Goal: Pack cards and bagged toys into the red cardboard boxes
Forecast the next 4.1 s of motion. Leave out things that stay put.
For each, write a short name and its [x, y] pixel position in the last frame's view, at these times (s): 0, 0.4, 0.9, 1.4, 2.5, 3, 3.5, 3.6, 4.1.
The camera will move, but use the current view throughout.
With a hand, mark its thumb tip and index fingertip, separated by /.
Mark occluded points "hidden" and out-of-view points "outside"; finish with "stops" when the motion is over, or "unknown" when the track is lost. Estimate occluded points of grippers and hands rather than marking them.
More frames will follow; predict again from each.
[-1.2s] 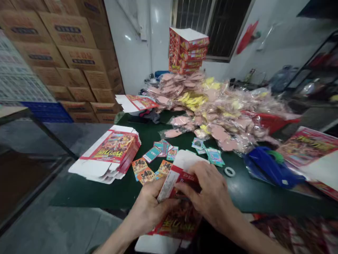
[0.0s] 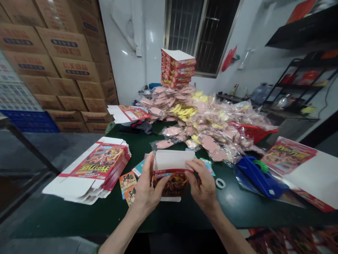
red printed cardboard box: [171, 179] [178, 177] [178, 180] [179, 183] [177, 180] [178, 180] stops
strip of clear tape: hidden hidden hidden hidden hidden hidden hidden [281, 183] [288, 201]
left hand: [164, 175]/[152, 154] [163, 163]/[162, 153] [163, 167]/[170, 166] [172, 172]/[179, 171] [170, 181]/[164, 163] [175, 179]/[169, 163] [177, 175]/[170, 163] [177, 175]/[168, 160] [176, 173]/[169, 161]
right hand: [189, 172]/[187, 163] [196, 165]/[195, 159] [197, 169]/[192, 165] [195, 173]/[191, 170] [262, 179]/[260, 173] [281, 176]/[280, 177] [285, 172]/[282, 171] [286, 179]/[284, 178] [286, 192]/[286, 197]

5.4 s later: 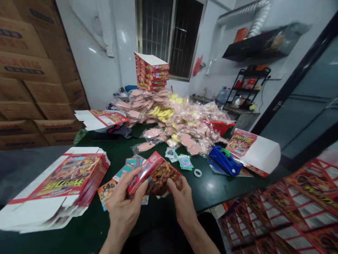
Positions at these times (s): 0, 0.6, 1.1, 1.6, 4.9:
red printed cardboard box: [156, 176] [148, 184] [154, 184] [169, 200] hidden
bagged pink and yellow toys: [186, 140] [185, 138] [200, 134] [180, 151] hidden
left hand: [143, 181]/[138, 168] [148, 187]/[143, 178] [153, 188]/[150, 180] [170, 200]/[164, 186] unknown
right hand: [169, 178]/[172, 176] [186, 141]/[185, 139] [199, 130]/[198, 131] [181, 157]/[184, 150] [162, 177]/[164, 170]

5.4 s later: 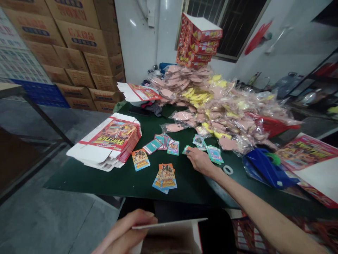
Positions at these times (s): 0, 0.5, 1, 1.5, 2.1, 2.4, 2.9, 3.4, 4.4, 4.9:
red printed cardboard box: hidden [158, 165] [174, 165] [167, 165] [172, 164] [172, 166] [170, 169] [169, 166] [183, 162] hidden
bunch of colorful cards: [189, 151] [211, 136] hidden hidden hidden hidden hidden hidden hidden hidden
right hand: [187, 157]/[186, 159] [224, 135]/[228, 124] [203, 156]/[202, 145] [166, 174]/[166, 156] [192, 154]/[188, 150] [192, 165]/[185, 158] [188, 166]/[180, 156] [185, 169]/[181, 157] [290, 167]/[287, 168] [295, 168]/[290, 167]

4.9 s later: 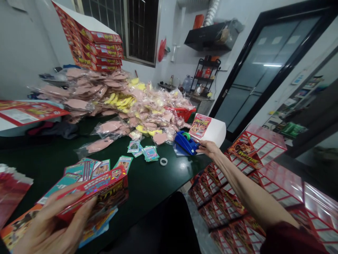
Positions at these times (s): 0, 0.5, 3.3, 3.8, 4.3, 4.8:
strip of clear tape: [198, 145] [197, 157] hidden hidden hidden hidden
right hand: [199, 141]/[198, 141] [197, 149]/[197, 149] [220, 121]/[223, 120] [218, 125]/[220, 123] [221, 122]/[224, 121] [217, 129]/[220, 121]

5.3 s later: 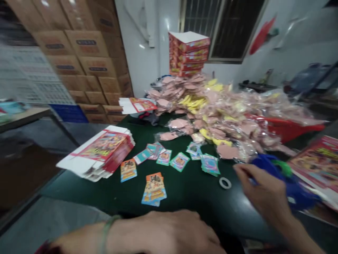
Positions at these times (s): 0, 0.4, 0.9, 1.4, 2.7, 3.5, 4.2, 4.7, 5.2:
red printed cardboard box: [99, 147] [91, 147] [84, 150] [124, 214] [173, 180] [163, 177] [166, 182] [169, 186] [176, 185]
right hand: [242, 170]/[240, 167] [116, 137]/[116, 134] [96, 120]/[105, 124] [142, 150]/[145, 149] [195, 200]/[197, 190] [197, 170]/[194, 160] [195, 175]/[193, 170] [197, 174]/[189, 170] [198, 184]/[192, 171]

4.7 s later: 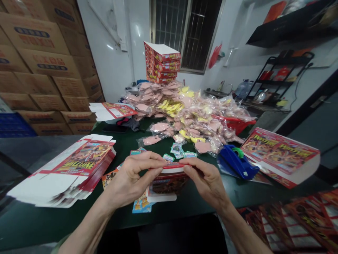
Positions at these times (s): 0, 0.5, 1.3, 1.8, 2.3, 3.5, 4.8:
strip of clear tape: hidden hidden hidden [254, 169] hidden [173, 183] [175, 179]
left hand: [163, 168]/[172, 169] [163, 182]/[171, 172] [163, 179]/[154, 164] [161, 178]/[155, 164] [162, 177]/[155, 163] [166, 182]/[164, 166] [165, 185]/[177, 174]
right hand: [186, 167]/[178, 166] [187, 176]/[181, 166] [253, 157]/[252, 159] [258, 162]/[256, 162] unknown

